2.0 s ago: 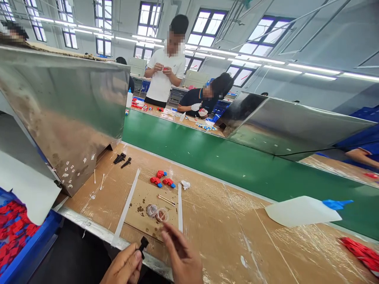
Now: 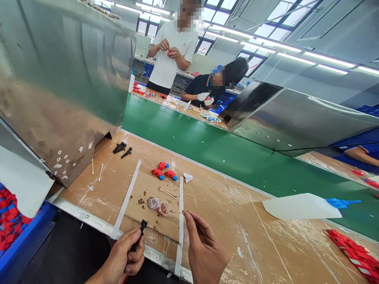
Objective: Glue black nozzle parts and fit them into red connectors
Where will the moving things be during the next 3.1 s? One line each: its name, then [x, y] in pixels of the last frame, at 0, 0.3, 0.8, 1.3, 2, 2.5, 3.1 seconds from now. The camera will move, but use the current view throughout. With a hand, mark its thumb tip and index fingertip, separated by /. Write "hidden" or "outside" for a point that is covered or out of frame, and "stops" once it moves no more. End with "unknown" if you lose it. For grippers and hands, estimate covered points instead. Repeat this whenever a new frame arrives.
thin glue applicator swab: [176, 212] [160, 223] [151, 226] [151, 229] stops
right hand: [187, 216]/[188, 214] [168, 230]/[170, 225] [156, 232]/[157, 227] [155, 234]/[156, 229] [155, 235]/[157, 230] [154, 235]/[156, 230] [156, 233]/[158, 229]

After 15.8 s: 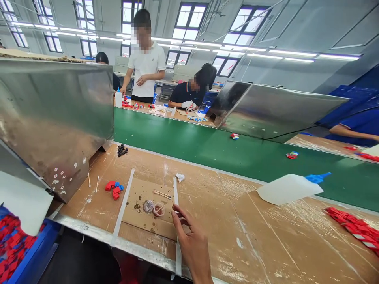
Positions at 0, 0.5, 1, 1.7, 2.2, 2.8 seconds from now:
red connector with blue tip: [117, 192] [117, 192] [117, 192] [121, 196] [122, 195] [133, 226]
right hand: [173, 214]/[173, 206] [164, 211]/[164, 204] [166, 212]/[167, 205] [161, 212]/[159, 208] stops

